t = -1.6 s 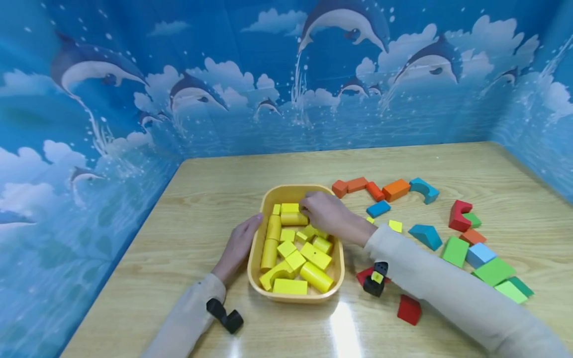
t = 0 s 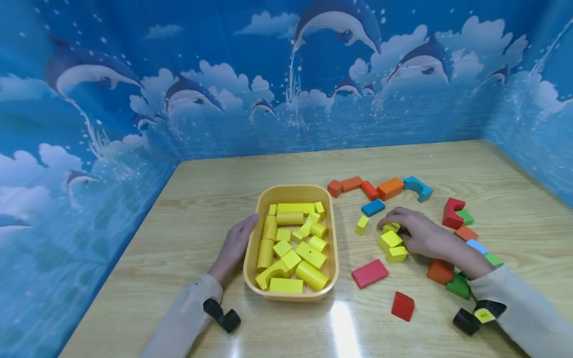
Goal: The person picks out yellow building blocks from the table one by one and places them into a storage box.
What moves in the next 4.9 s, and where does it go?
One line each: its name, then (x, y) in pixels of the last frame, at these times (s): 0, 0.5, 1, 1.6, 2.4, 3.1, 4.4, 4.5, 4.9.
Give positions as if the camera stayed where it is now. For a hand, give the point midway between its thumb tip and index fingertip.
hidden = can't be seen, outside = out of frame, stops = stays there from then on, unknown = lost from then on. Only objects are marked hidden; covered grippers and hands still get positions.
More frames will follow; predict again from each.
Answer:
yellow cube block: (391, 228) (369, 211) (307, 226) (292, 235) (283, 234) stops
right hand: (388, 232) (362, 210) (299, 230) (285, 239) (294, 239) (296, 234) (344, 206) (360, 212) (384, 231)

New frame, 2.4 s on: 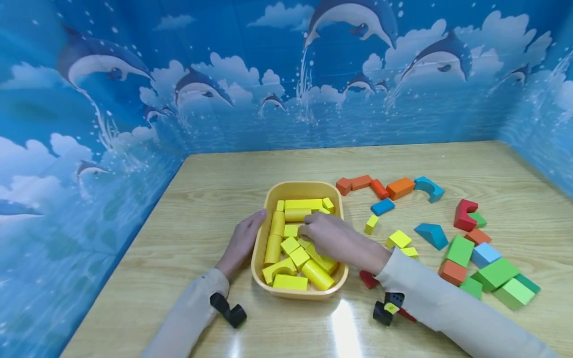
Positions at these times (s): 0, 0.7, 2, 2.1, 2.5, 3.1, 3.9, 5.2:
small yellow block: (409, 253) (409, 253) (409, 253) (409, 253) (409, 253) (406, 256) (347, 222) (291, 221)
right hand: (303, 237) (305, 232) (355, 205) (371, 212) (395, 232) (406, 254) (347, 223) (302, 212)

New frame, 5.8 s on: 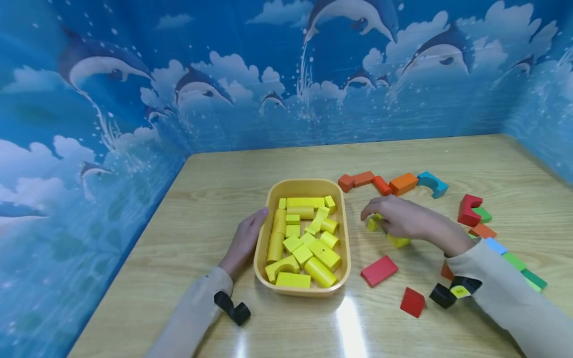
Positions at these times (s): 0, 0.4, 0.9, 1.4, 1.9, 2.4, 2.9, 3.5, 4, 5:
small narrow yellow block: (373, 222) (372, 220) (331, 202) (306, 216) (304, 217) (305, 219) (304, 218) (304, 218) (303, 218) (309, 211)
left hand: (267, 208) (267, 208) (267, 208) (266, 210) (267, 208) (267, 209) (267, 208) (266, 215) (264, 239) (267, 230)
right hand: (372, 221) (370, 219) (327, 205) (302, 216) (302, 217) (306, 221) (307, 222) (306, 221) (305, 218) (308, 201)

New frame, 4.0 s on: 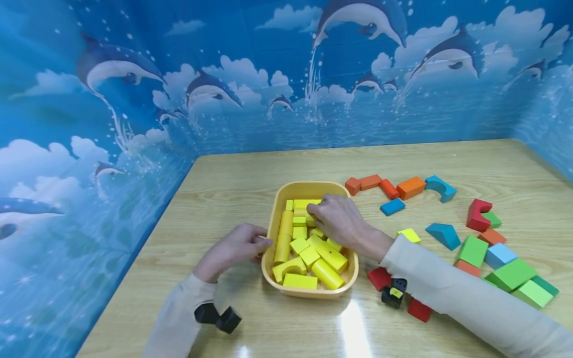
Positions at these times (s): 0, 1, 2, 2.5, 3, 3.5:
chunky yellow block: (409, 237) hidden (412, 234) (399, 217) (330, 186) (325, 189)
right hand: (312, 220) (315, 203) (401, 244) (389, 226) (321, 192) (321, 191)

